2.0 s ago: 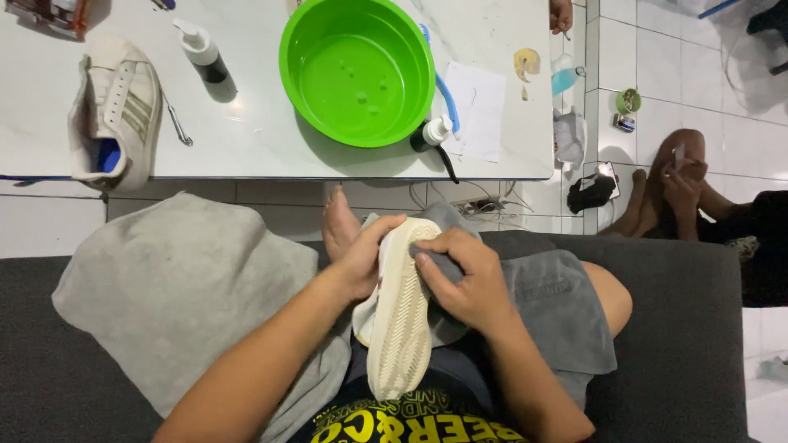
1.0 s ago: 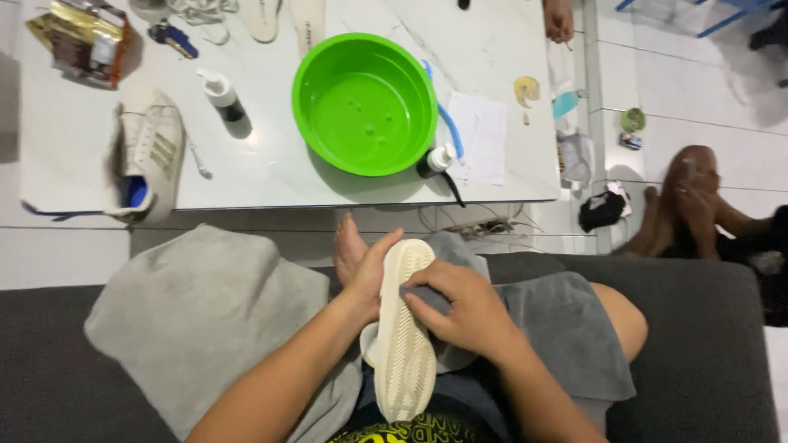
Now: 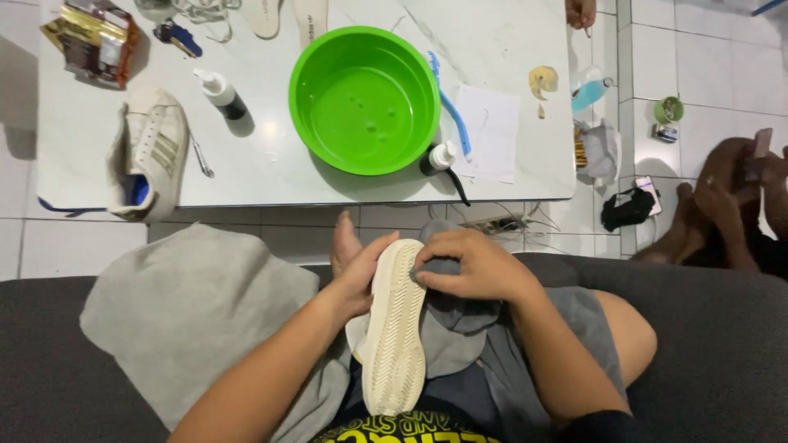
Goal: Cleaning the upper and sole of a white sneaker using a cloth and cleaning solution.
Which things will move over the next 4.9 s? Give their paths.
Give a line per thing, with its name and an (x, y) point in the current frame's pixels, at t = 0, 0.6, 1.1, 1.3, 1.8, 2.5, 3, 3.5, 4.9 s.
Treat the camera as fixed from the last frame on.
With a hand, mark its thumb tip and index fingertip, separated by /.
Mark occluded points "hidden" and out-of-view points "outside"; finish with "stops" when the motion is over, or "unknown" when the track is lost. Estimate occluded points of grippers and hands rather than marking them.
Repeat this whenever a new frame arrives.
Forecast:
white sneaker with cream sole: (394, 327) (396, 324) (395, 320) (396, 320) (398, 322) (401, 321) (405, 345) (404, 347) (414, 328)
dark gray cleaning cloth: (456, 303) (451, 294) (453, 292) (448, 298) (454, 289) (453, 293) (445, 266) (450, 275) (456, 273)
left hand: (394, 235)/(405, 253) (404, 232)/(413, 252) (402, 230)/(410, 252) (400, 229)/(408, 252) (409, 227)/(414, 251) (405, 197)/(355, 211) (417, 240)/(349, 210) (404, 246)/(347, 214) (418, 236)/(423, 261)
right hand: (417, 275)/(415, 268) (416, 264)/(414, 250) (425, 252)/(423, 243) (416, 274)/(411, 264) (417, 239)/(419, 232) (417, 242)/(420, 229) (418, 261)/(420, 246) (427, 266)/(432, 255) (432, 263)/(433, 257)

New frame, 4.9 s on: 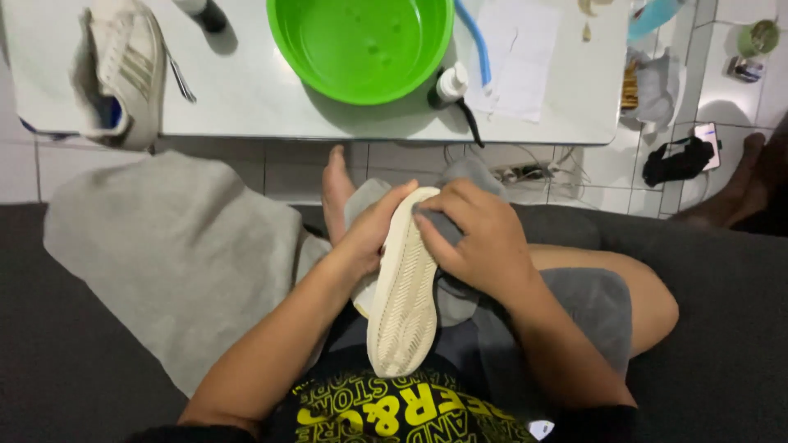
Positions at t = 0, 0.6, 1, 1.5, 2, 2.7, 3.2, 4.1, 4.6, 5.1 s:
white sneaker with cream sole: (403, 285) (405, 287) (401, 286) (378, 290) (378, 289) (370, 279) (392, 281) stops
dark gray cleaning cloth: (446, 230) (458, 260) (458, 263) (444, 226) (441, 214) (434, 227) (432, 220) (418, 230) (428, 212) (441, 230)
left hand: (413, 185)/(418, 214) (418, 190)/(420, 218) (410, 184)/(421, 210) (402, 155)/(355, 140) (398, 145)/(355, 130) (368, 149)/(331, 145) (381, 158)/(331, 146) stops
right hand: (419, 218)/(420, 211) (430, 200)/(432, 195) (431, 192)/(434, 185) (411, 214)/(413, 202) (417, 201)/(422, 197) (405, 217)/(400, 212) (403, 219)/(401, 212) (387, 232)/(386, 222) (402, 204)/(400, 191) (412, 189)/(415, 179)

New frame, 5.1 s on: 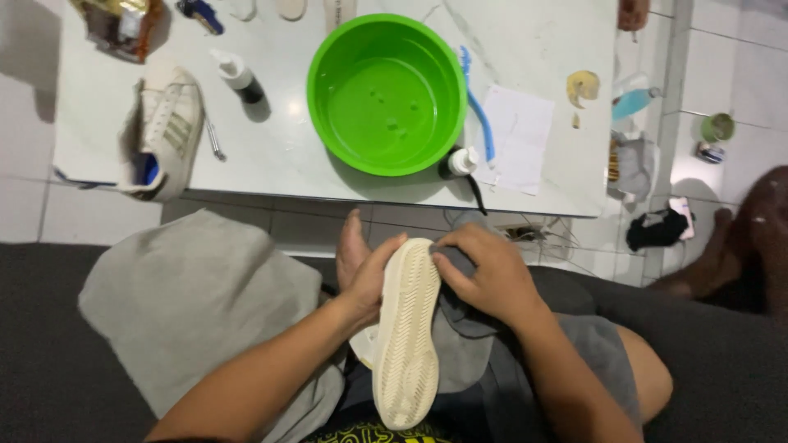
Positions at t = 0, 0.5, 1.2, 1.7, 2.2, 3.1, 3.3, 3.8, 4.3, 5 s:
dark gray cleaning cloth: (458, 295) (459, 275) (452, 273) (446, 282) (447, 274) (457, 266) (446, 284) (464, 293) (456, 274) (456, 272)
left hand: (400, 223)/(351, 205) (401, 222)/(353, 208) (403, 212)/(356, 205) (406, 219)/(353, 207) (402, 217)/(357, 207) (406, 226)/(356, 207) (407, 225)/(352, 206) (403, 227)/(366, 206) (406, 234)/(416, 263) (410, 239)/(422, 263)
right hand: (432, 255)/(435, 246) (429, 263)/(434, 255) (430, 269)/(426, 259) (420, 277)/(417, 268) (423, 270)/(423, 260) (433, 261)/(434, 251) (420, 280)/(421, 270) (437, 251)/(444, 242) (430, 267)/(430, 262) (431, 265)/(433, 257)

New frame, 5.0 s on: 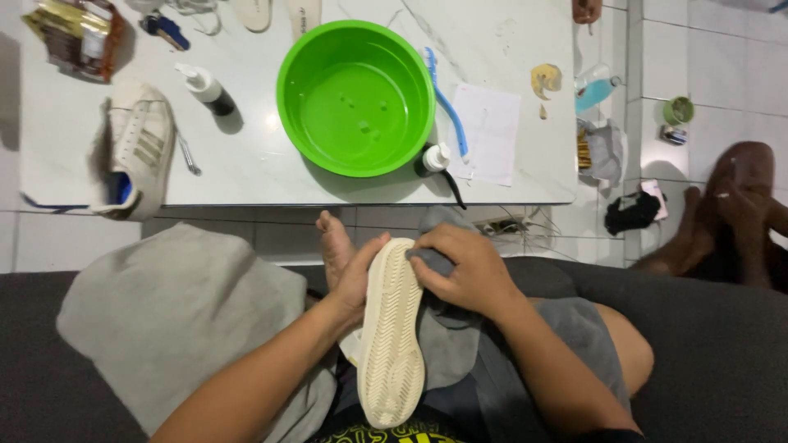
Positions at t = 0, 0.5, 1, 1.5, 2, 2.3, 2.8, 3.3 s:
white sneaker with cream sole: (390, 333) (391, 347) (396, 351) (367, 361) (364, 380) (349, 382) (345, 372) (348, 421)
dark gray cleaning cloth: (437, 262) (444, 282) (452, 291) (453, 373) outside outside outside outside
left hand: (392, 236)/(406, 258) (406, 261)/(418, 285) (406, 257)/(424, 273) (377, 260)/(401, 274) (366, 300)/(392, 307) (360, 304)/(386, 306) (367, 295)/(391, 292) (368, 346)/(396, 358)
right hand: (412, 257)/(414, 249) (417, 280)/(417, 269) (425, 296)/(425, 282) (430, 317)/(439, 305) (412, 434)/(419, 432) outside outside (373, 441)/(381, 432)

